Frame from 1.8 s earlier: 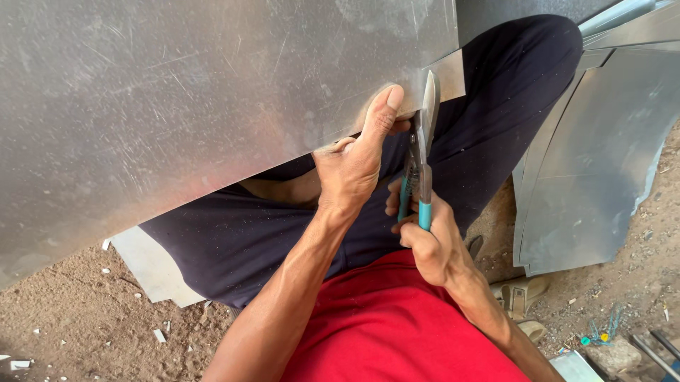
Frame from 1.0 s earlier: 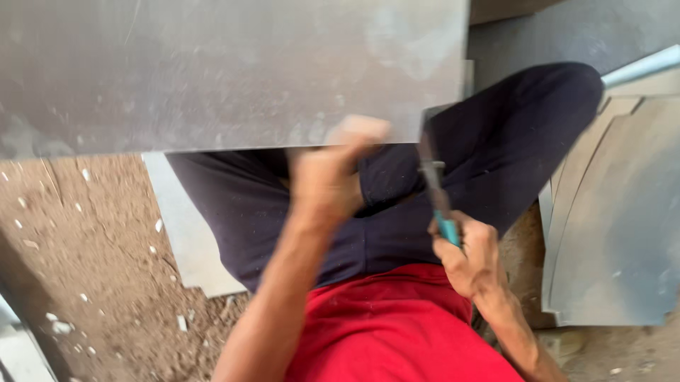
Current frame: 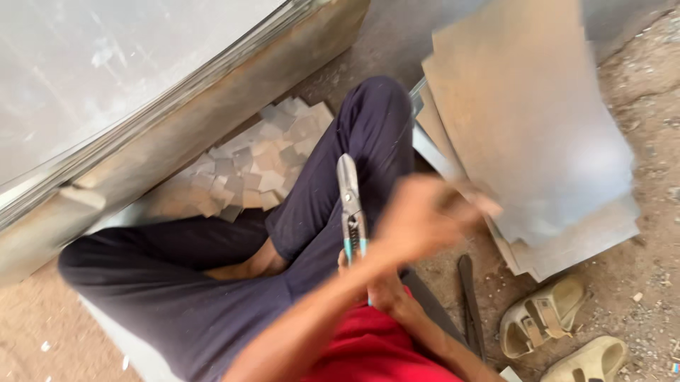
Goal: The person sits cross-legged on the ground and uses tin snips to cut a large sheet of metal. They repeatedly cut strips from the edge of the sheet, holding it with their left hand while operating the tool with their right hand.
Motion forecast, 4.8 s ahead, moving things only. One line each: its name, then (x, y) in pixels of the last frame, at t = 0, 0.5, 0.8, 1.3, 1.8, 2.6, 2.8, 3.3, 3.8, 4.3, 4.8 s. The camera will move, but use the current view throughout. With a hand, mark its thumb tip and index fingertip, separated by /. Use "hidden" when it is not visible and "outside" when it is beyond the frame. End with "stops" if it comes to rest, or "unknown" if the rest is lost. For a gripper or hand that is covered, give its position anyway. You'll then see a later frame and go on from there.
tin snips with teal handles: (353, 218) (342, 206) (302, 217) (235, 235) (245, 226) (327, 182) (325, 182) (333, 193) (349, 188) (276, 222) (272, 217)
large metal sheet: (106, 64) (56, 146) outside outside outside (107, 168) (114, 168) (78, 160) outside (63, 207) (48, 214)
left hand: (457, 201)/(460, 189) (132, 178)/(101, 161) (79, 257)/(78, 240) (132, 247)/(142, 238) (127, 236)/(140, 237) (270, 155)/(274, 146) (274, 159)/(275, 150) (245, 152)/(247, 151) (116, 215)/(125, 204) (184, 220)/(194, 213) (174, 221)/(185, 219)
right hand: (349, 266)/(344, 275) (360, 255)/(349, 252) (328, 258)/(322, 256) (265, 288)/(247, 267) (270, 269)/(271, 268) (335, 244)/(321, 216) (334, 244)/(320, 215) (345, 224)/(347, 221) (365, 237)/(363, 239) (298, 276)/(289, 257) (293, 262)/(298, 261)

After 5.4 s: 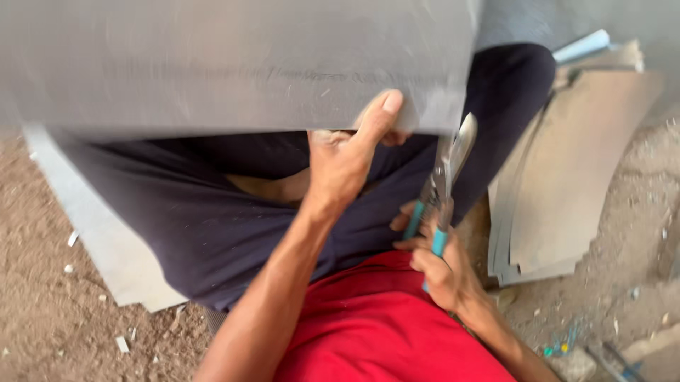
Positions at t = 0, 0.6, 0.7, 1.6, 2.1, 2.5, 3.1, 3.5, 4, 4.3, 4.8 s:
tin snips with teal handles: (441, 189) (436, 159) (440, 155) (410, 181) (320, 180) (326, 170) (412, 179) (433, 170) (432, 162) (434, 177) (379, 183)
large metal sheet: (244, 64) (262, 88) (268, 82) (170, 77) (295, 44) (298, 50) (207, 70) (266, 81) (275, 77) (214, 81) (331, 31)
left hand: (389, 113)/(394, 114) (424, 107)/(421, 94) (428, 107)/(423, 94) outside (214, 148)/(227, 137) (223, 154)/(233, 146) (303, 115)/(318, 132) (413, 119)/(410, 107) (414, 121)/(410, 109) (431, 101)/(419, 107) (221, 128)/(234, 119)
right hand: (419, 254)/(404, 213) (422, 227)/(408, 209) (419, 219)/(409, 215) (410, 236)/(400, 234) (345, 255)/(313, 217) (352, 238)/(341, 232) (420, 245)/(390, 215) (422, 240)/(401, 197) (420, 211)/(413, 208) (437, 222)/(430, 215) (392, 238)/(380, 231)

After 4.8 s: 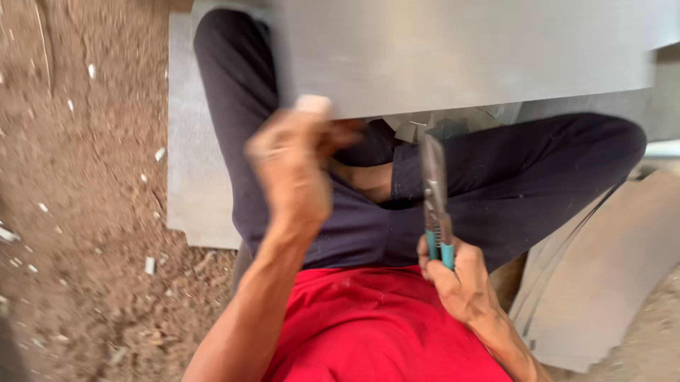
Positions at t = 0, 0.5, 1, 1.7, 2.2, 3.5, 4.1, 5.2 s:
tin snips with teal handles: (436, 207) (389, 179) (399, 185) (481, 181) (486, 173) (467, 191) (460, 202) (398, 142)
large metal sheet: (467, 53) (490, 62) (495, 72) (317, 59) (321, 69) (622, 253) (625, 248) (625, 248)
left hand: (332, 109)/(341, 106) (344, 121)/(344, 118) (354, 68)/(350, 87) (487, 116)/(484, 104) (490, 120)/(486, 104) (622, 299)/(578, 254) outside (331, 82)/(338, 82)
right hand: (434, 264)/(421, 253) (388, 255)/(369, 213) (397, 249)/(394, 251) (446, 239)/(437, 198) (447, 225)/(438, 219) (436, 252)/(425, 245) (441, 244)/(425, 239) (407, 221)/(378, 177)

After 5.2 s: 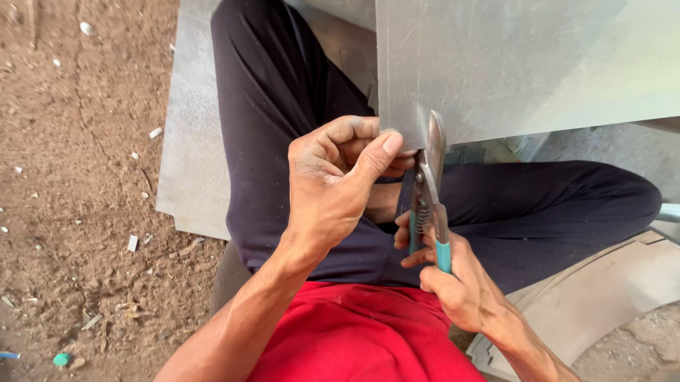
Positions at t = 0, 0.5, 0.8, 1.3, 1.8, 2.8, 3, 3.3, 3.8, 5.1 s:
tin snips with teal handles: (429, 193) (442, 197) (459, 217) (506, 231) (505, 225) (485, 244) (453, 237) (443, 215) (452, 214) (517, 210)
large metal sheet: (521, 66) (524, 80) (540, 93) (405, 84) (412, 93) (473, 89) (560, 101) (552, 114) (553, 121) (402, 88)
left hand: (390, 139)/(393, 136) (401, 141)/(401, 140) (479, 27)/(463, 88) (533, 178)/(524, 169) (543, 186)/(535, 175) (367, 91)/(374, 92) (404, 143)/(408, 141) (434, 152)/(432, 149) (445, 138)/(438, 152) (544, 159)/(539, 149)
right hand: (431, 276)/(402, 223) (439, 266)/(426, 253) (480, 289)/(448, 261) (486, 292)/(470, 246) (479, 272)/(470, 263) (465, 291)/(450, 282) (449, 301)/(430, 272) (439, 291)/(417, 242) (441, 273)/(437, 275) (484, 260)/(474, 257)

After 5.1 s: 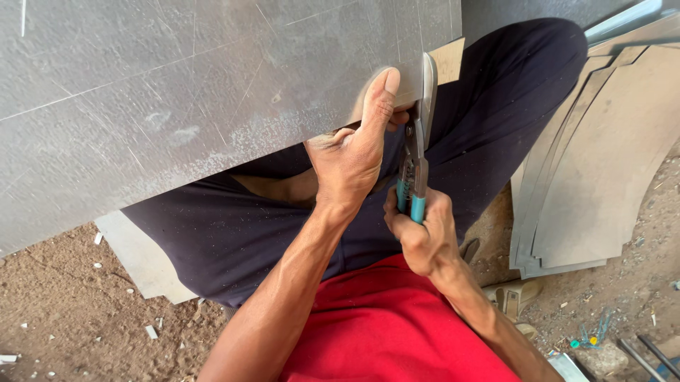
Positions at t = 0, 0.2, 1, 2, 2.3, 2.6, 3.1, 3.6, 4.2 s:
tin snips with teal handles: (418, 145) (432, 155) (361, 186) (309, 180) (362, 180) (399, 158) (406, 156) (434, 168) (356, 177)
large metal sheet: (218, 90) (204, 78) (215, 71) (233, 72) (191, 57) (180, 62) (212, 88) (169, 86) (288, 14)
left hand: (386, 91)/(385, 76) (369, 57)/(364, 54) (131, 188)/(140, 173) (145, 132)/(166, 155) (155, 82)/(214, 131) (352, 94)/(355, 83) (374, 112)/(372, 97) (411, 79)/(400, 78) (189, 143)/(197, 126)
right hand: (399, 218)/(394, 215) (433, 196)/(442, 196) (381, 246)/(366, 231) (337, 242)/(334, 239) (394, 241)/(359, 214) (397, 241)/(374, 201) (401, 232)/(384, 210) (424, 217)/(418, 209) (380, 247)/(359, 222)

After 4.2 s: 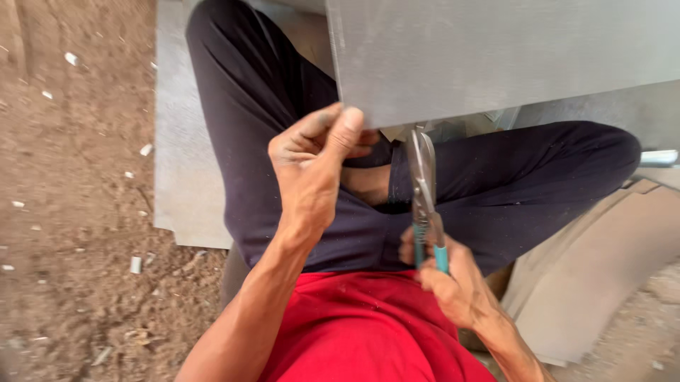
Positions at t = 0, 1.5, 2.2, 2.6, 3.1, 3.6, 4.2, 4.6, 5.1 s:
tin snips with teal handles: (425, 204) (471, 190) (471, 197) (445, 195) (442, 191) (465, 203) (437, 184) (387, 153) (398, 152)
large metal sheet: (499, 53) (307, 71) (292, 52) (287, 5) (606, 231) (611, 258) stops
large metal sheet: hidden hidden hidden hidden outside outside outside outside (456, 6)
left hand: (346, 118)/(350, 108) (484, 128)/(477, 119) (476, 111)/(464, 107) (402, 93)/(389, 76) (598, 277)/(560, 252) outside (305, 40)/(307, 33) (317, 80)/(326, 75) (327, 75)/(331, 79)
right hand: (431, 273)/(411, 245) (444, 247)/(431, 210) (472, 243)/(471, 238) (448, 253)/(439, 246) (411, 245)/(403, 239) (438, 247)/(426, 235) (432, 238)/(421, 236) (390, 233)/(363, 192) (397, 218)/(392, 218)

